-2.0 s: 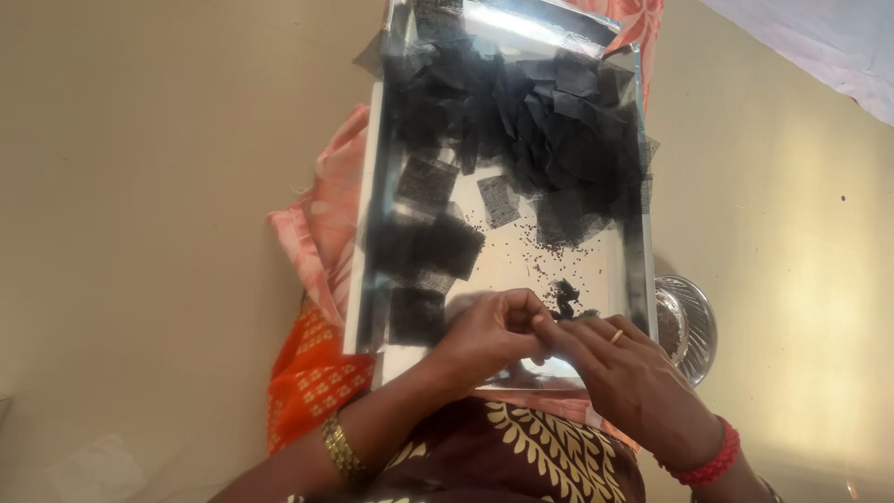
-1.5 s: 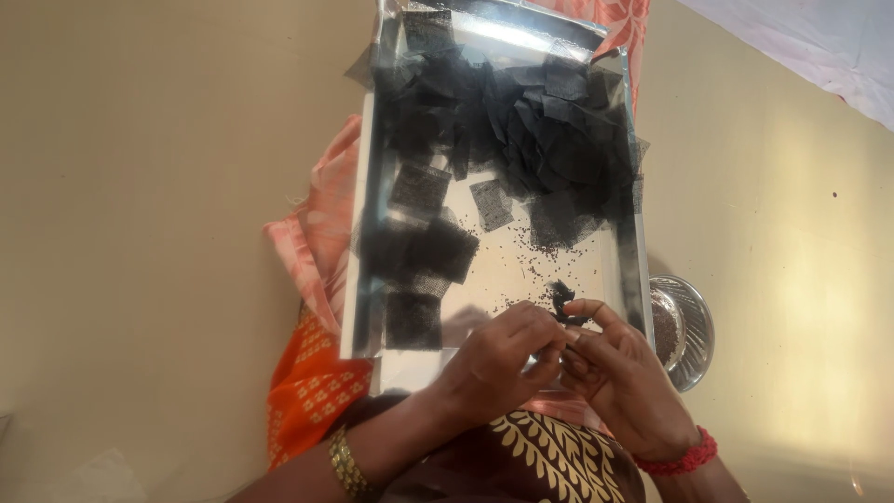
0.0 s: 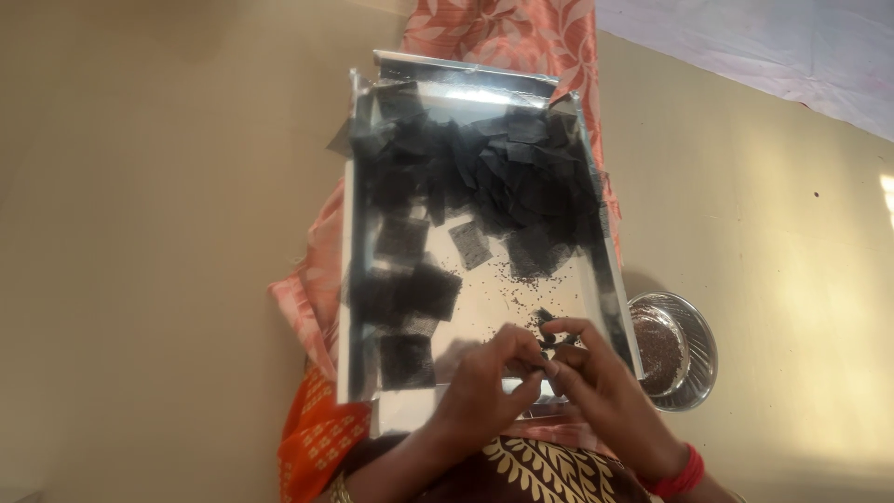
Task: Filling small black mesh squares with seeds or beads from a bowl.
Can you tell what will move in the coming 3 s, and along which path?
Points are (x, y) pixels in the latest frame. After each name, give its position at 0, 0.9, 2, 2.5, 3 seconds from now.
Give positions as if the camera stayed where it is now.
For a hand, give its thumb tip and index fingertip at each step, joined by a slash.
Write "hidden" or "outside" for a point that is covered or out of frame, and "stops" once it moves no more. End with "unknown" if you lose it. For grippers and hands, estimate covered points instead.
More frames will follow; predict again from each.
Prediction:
shiny rectangular tray: (475, 240) (468, 256) (486, 242) (506, 242) (520, 244)
steel bowl of seeds: (665, 351) (653, 351) (678, 350) (677, 358) (723, 368)
left hand: (540, 379)/(537, 359) (359, 284)/(301, 240) (370, 293)/(346, 241) (379, 292)/(357, 222) (366, 291)/(348, 223)
right hand: (553, 366)/(544, 326) (693, 357)/(704, 347) (687, 390)/(690, 385) (724, 324)/(703, 308) (647, 305)/(662, 281)

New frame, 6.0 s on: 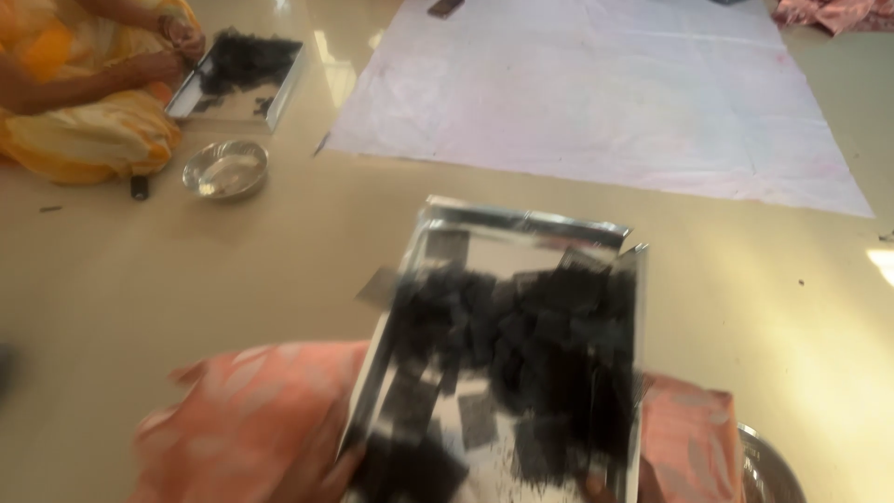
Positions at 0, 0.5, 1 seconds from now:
shiny rectangular tray: hidden (481, 429) (459, 501)

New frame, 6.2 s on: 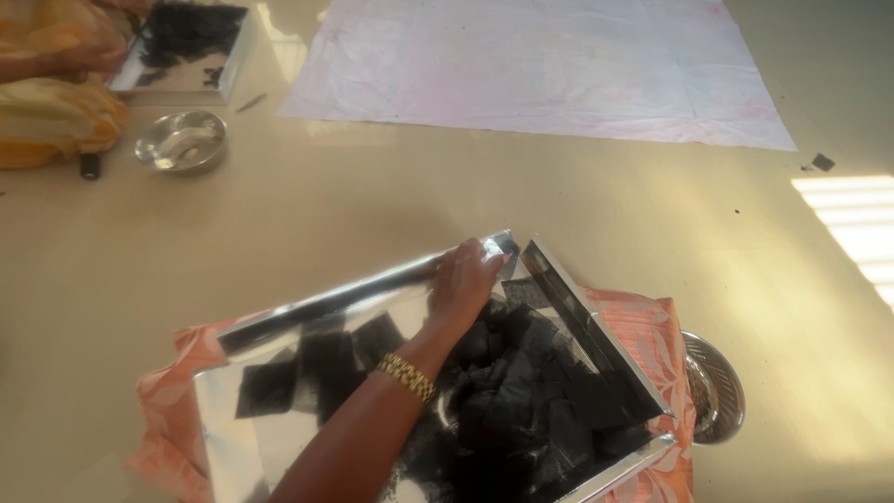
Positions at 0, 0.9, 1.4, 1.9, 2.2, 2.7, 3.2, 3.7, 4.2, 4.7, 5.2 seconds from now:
shiny rectangular tray: (430, 395) (419, 419) stops
steel bowl of seeds: (708, 388) (709, 391) (740, 387) (592, 348) (432, 306) (427, 340) (427, 368) stops
black mesh square: (475, 249) (481, 432) (496, 479) (495, 484) (485, 497) (472, 485) (448, 459) (440, 426) (442, 415) (453, 414) (452, 408)
left hand: (501, 256)/(482, 258) (474, 419)/(473, 410) (487, 471)/(498, 463) (485, 482)/(497, 471) (479, 494)/(493, 482) (462, 483)/(477, 477) (433, 457)/(454, 452) (421, 428)/(442, 417) (422, 414)/(442, 403) (439, 399)/(457, 392) (436, 396)/(456, 386)
right hand: (673, 468)/(671, 462) (693, 411)/(687, 410) (761, 421)/(758, 449) unknown

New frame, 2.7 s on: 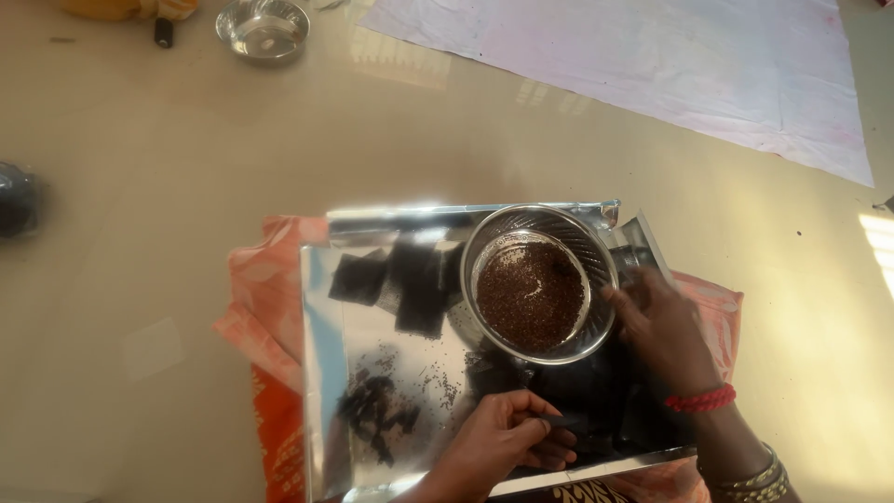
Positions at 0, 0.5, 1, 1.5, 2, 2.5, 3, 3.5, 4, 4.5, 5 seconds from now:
steel bowl of seeds: (539, 284) (560, 308) stops
black mesh square: (556, 428) (546, 397) (545, 365) (549, 356) (553, 358) (553, 352) (557, 345) (561, 339) (567, 343) (565, 337) (570, 334)
left hand: (547, 423)/(560, 422) (534, 392)/(551, 392) (529, 363)/(545, 358) (531, 350)/(547, 345) (543, 342)/(559, 339) (541, 337)/(559, 334) (540, 339)/(558, 333) (539, 337)/(555, 331) (555, 341)/(569, 336) (544, 341)/(554, 335) (539, 336)/(548, 333)
right hand: (604, 292)/(612, 280) (531, 346)/(525, 327) (547, 344)/(541, 335) (565, 334)/(558, 323) (574, 348)/(560, 341) (571, 344)/(559, 332) (597, 327)/(584, 314) (594, 333)/(585, 310) (580, 333)/(567, 324) (590, 330)/(574, 315) (601, 343)/(588, 314)

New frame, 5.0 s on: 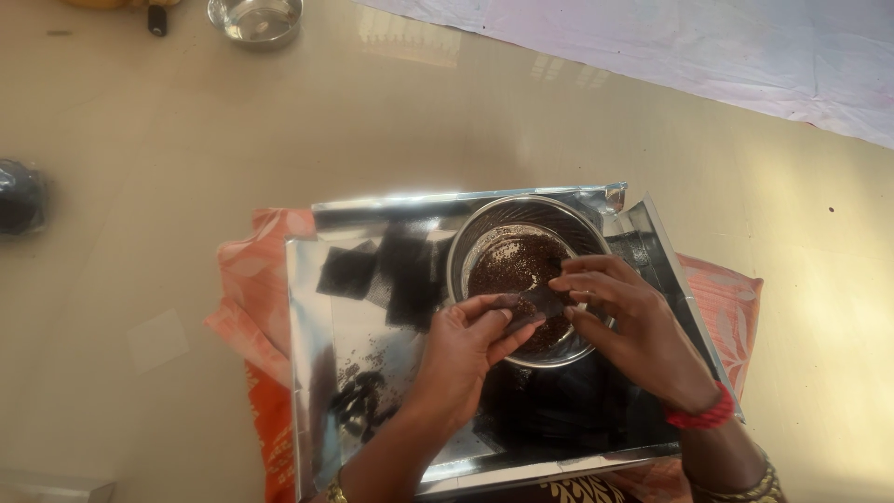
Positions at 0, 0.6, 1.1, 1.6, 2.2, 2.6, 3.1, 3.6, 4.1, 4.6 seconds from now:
black mesh square: (539, 305) (532, 324) (543, 317) (537, 312) (543, 321) (547, 314) (552, 307) (547, 312) (548, 316) (543, 322)
left hand: (508, 307)/(519, 304) (517, 319)/(535, 320) (528, 315)/(537, 311) (525, 322)/(530, 311) (538, 332)/(535, 320) (542, 328)/(541, 305) (551, 318)/(542, 304) (547, 316)/(547, 300) (547, 324)/(546, 311) (539, 325)/(537, 316)
right hand: (571, 313)/(558, 284) (553, 330)/(540, 316) (556, 318)/(548, 307) (553, 325)/(546, 291) (554, 327)/(546, 313) (556, 317)/(549, 306) (556, 317)/(541, 307) (562, 315)/(542, 309) (559, 319)/(548, 315) (550, 328)/(542, 315)

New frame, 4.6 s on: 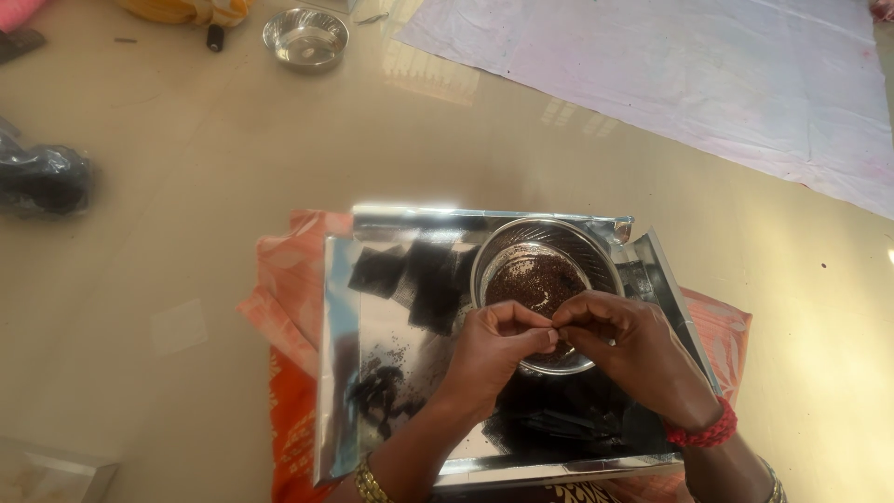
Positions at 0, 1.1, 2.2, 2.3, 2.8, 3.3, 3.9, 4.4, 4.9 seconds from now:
black mesh square: (556, 331) (562, 332) (577, 342) (566, 334) (543, 335) (578, 326) hidden hidden hidden
left hand: (552, 334)/(551, 326) (563, 344)/(556, 317) (570, 353)/(569, 335) (563, 344)/(558, 321) (548, 341)/(544, 316) (573, 341)/(571, 318) (422, 395)/(426, 385) (417, 424)/(431, 386) (497, 382)/(497, 379)
right hand: (563, 336)/(556, 324) (576, 326)/(565, 313) (581, 331)/(570, 309) (578, 327)/(569, 303) (585, 364)/(539, 315) (575, 319)/(564, 297) (619, 402)/(598, 373) (498, 417)/(493, 380) (536, 396)/(525, 371)

